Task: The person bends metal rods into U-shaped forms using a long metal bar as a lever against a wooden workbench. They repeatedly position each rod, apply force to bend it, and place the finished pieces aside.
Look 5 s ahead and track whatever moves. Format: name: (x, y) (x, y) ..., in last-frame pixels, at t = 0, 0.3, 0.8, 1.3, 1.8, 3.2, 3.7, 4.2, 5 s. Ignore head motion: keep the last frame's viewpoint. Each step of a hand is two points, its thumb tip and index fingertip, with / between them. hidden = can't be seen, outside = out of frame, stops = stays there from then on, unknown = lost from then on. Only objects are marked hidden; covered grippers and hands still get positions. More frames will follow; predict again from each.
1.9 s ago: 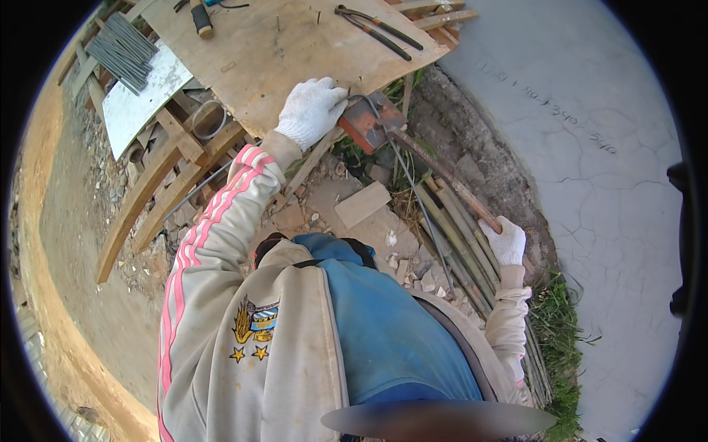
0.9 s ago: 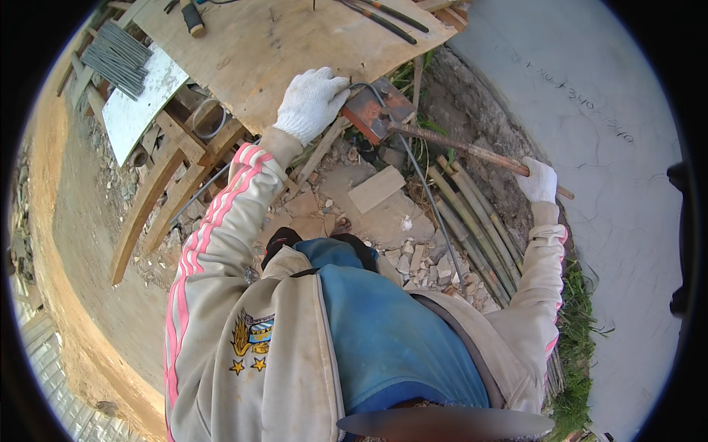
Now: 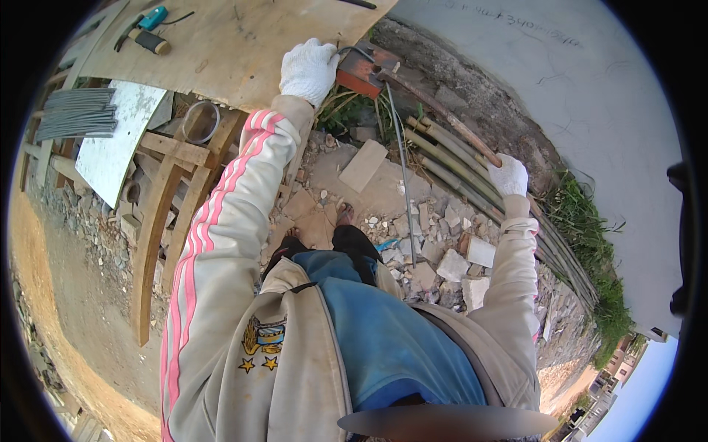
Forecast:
long rusty rebar bending lever: (462, 129) (451, 141) (450, 171) (442, 183) (421, 187) (413, 131) (376, 121) (502, 144) (475, 141)
bent gray steel rod: (391, 102) (386, 100) (378, 100) (354, 118) (335, 114) (333, 92) (333, 83) (362, 84) (354, 18)
left hand: (337, 55)/(331, 53) (343, 54)/(337, 52) (350, 59)/(342, 49) (329, 180)/(326, 176) (295, 164)/(292, 152) (316, 138)/(321, 145) (307, 67)/(318, 77) (353, 4)/(350, 28) (292, 65)/(301, 60)
right hand: (487, 159)/(493, 160) (470, 191)/(478, 195) (455, 201)/(466, 217) (440, 206)/(451, 225) (418, 211)/(429, 231) (382, 188)/(392, 195) (327, 169)/(328, 149) (379, 138)/(383, 115) (379, 152)/(377, 119)

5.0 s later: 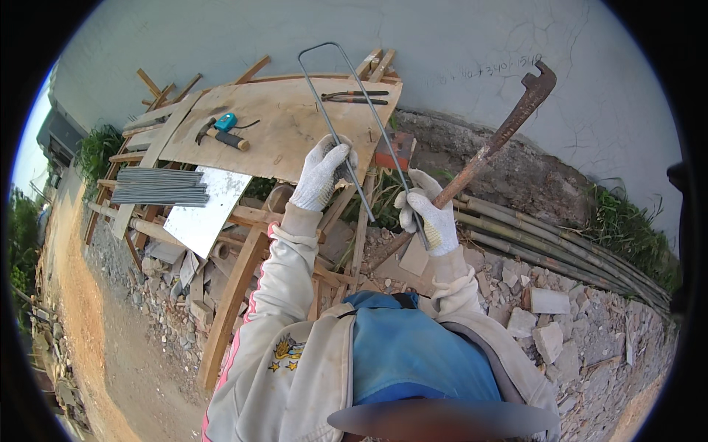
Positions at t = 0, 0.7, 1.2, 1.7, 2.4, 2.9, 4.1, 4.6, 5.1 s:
long rusty rebar bending lever: (473, 166) (459, 127) (455, 130) (500, 78) (524, 52) (459, 18) (321, 32) (368, 7) (458, 36)
bent gray steel rod: (373, 110) (379, 101) (400, 137) (424, 102) (449, 85) (421, 75) (374, 81) (391, 70) (394, 93)
left hand: (345, 147)/(350, 145) (366, 139)/(366, 135) (365, 156)/(356, 150) (392, 88)/(378, 88) (421, 72)/(407, 66) (394, 76)/(383, 75) (365, 79)/(344, 76) (375, 95)/(368, 95) (370, 109)/(365, 104)
right hand: (413, 194)/(407, 175) (435, 176)/(429, 175) (452, 164)/(442, 165) (474, 92)/(462, 84) (489, 51)/(484, 50) (431, 19)/(427, 19) (318, 46)/(319, 55) (361, 20)/(349, 21) (427, 65)/(421, 63)

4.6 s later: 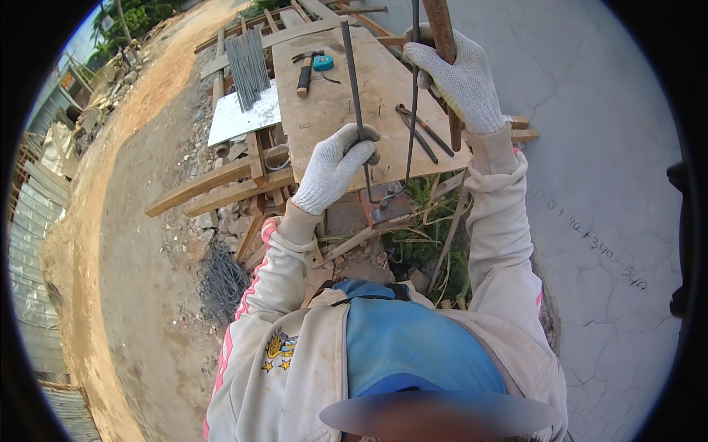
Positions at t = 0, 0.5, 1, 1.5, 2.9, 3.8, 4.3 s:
long rusty rebar bending lever: (442, 35) (556, 163) (460, 289) (442, 293) (457, 310) (429, 240) (441, 271)
bent gray steel rod: (413, 127) (420, 156) (394, 184) (401, 192) (398, 173) (399, 177) (403, 186)
left hand: (369, 139)/(374, 134) (384, 150)/(388, 142) (378, 158)/(372, 137) (384, 154)/(372, 129) (393, 157)/(384, 123) (391, 150)/(384, 119) (394, 155)/(385, 117)
right hand: (408, 45)/(411, 42) (484, 159)/(485, 153) (423, 260)/(425, 254) (387, 277)/(383, 274) (420, 294)/(418, 292) (403, 269)/(408, 278) (421, 308)/(423, 314)

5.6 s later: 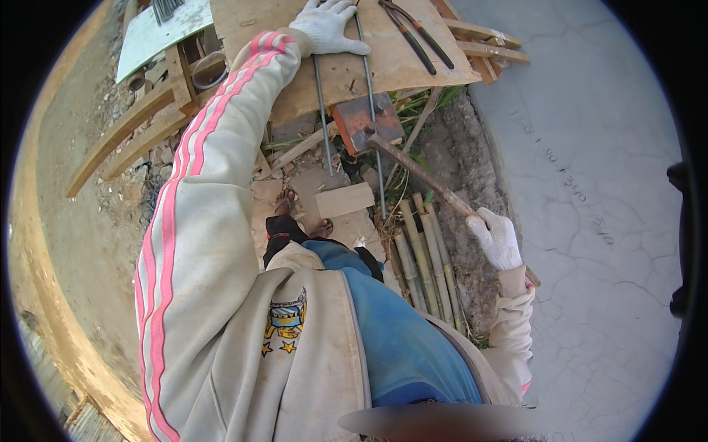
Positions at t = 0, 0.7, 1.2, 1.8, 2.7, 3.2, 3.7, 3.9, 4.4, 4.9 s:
long rusty rebar bending lever: (448, 197) (439, 194) (434, 195) (416, 211) (392, 236) (408, 246) (414, 253) (409, 251) (399, 242) (395, 246)
bent gray steel rod: (368, 83) (358, 85) (354, 85) (358, 73) (377, 78) (382, 85) (382, 82) (381, 84) (386, 84) (388, 85)
left hand: (368, 50)/(354, 6) (358, 50)/(349, 3) (355, 47)/(349, 3) (357, 47)/(349, 3) (355, 87)/(374, 46) (352, 112)/(382, 65) (353, 111)/(380, 65) (353, 100)/(379, 61) (356, 90)/(384, 54) (355, 95)/(387, 56)
right hand: (468, 219)/(478, 225) (460, 216)/(468, 219) (492, 247)/(501, 253) (461, 279)/(472, 289) (387, 329)/(404, 338) (400, 332)/(404, 347) (413, 348)/(419, 354) (405, 345)/(409, 350) (380, 342)/(390, 349) (367, 338)/(372, 349)

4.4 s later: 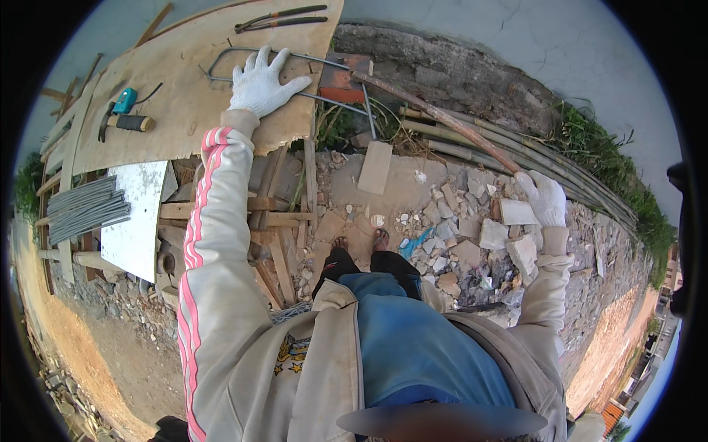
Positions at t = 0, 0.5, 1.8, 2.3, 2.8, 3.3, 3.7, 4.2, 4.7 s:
long rusty rebar bending lever: (445, 118) (445, 124) (455, 122) (455, 124) (447, 132) (429, 154) (413, 158) (420, 156) (451, 149)
bent gray steel rod: (312, 59) (314, 57) (316, 58) (318, 58) (319, 56) (319, 56) (320, 57) (310, 59) (285, 58)
left hand: (304, 81)/(284, 49) (309, 83)/(287, 48) (314, 84)/(290, 48) (318, 85)/(293, 48) (320, 83)/(296, 46) (318, 83)/(295, 46) (316, 84)/(294, 48) (295, 72)/(276, 47) (235, 61)/(218, 61)
right hand: (517, 177)/(526, 178) (509, 186)/(519, 193) (512, 181)/(521, 186) (508, 188)/(515, 186) (492, 212)/(503, 218) (455, 245)/(467, 255) (443, 259)/(455, 278) (449, 254)/(461, 262) (435, 205)/(440, 202)

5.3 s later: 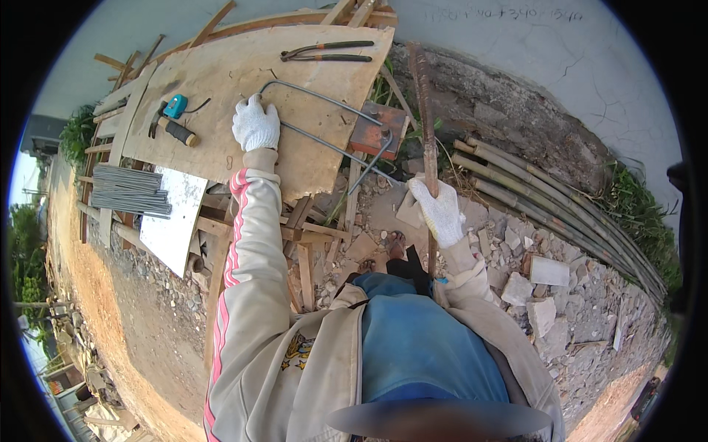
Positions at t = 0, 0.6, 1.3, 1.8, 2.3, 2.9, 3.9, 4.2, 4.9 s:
long rusty rebar bending lever: (429, 160) (415, 147) (470, 127) (452, 131) (437, 124) (434, 122) (453, 126) (491, 152) (467, 143)
bent gray steel rod: (334, 103) (334, 110) (310, 112) (342, 105) (326, 101) (337, 107) (346, 101) (357, 106) (345, 110)
left hand: (270, 105)/(256, 96) (252, 116)/(241, 109) (187, 108)/(219, 94) (247, 99)/(254, 113) (256, 99)/(236, 93) (301, 101)/(272, 93) (342, 100)/(293, 82) (339, 98)/(292, 83) (330, 105)/(284, 85)
right hand: (411, 184)/(410, 189) (405, 186)/(406, 191) (441, 151)/(438, 149) (428, 141)/(427, 142) (417, 143)/(416, 144) (414, 145)/(416, 152) (442, 141)/(444, 145) (489, 162)/(481, 161) (499, 157)/(508, 158)

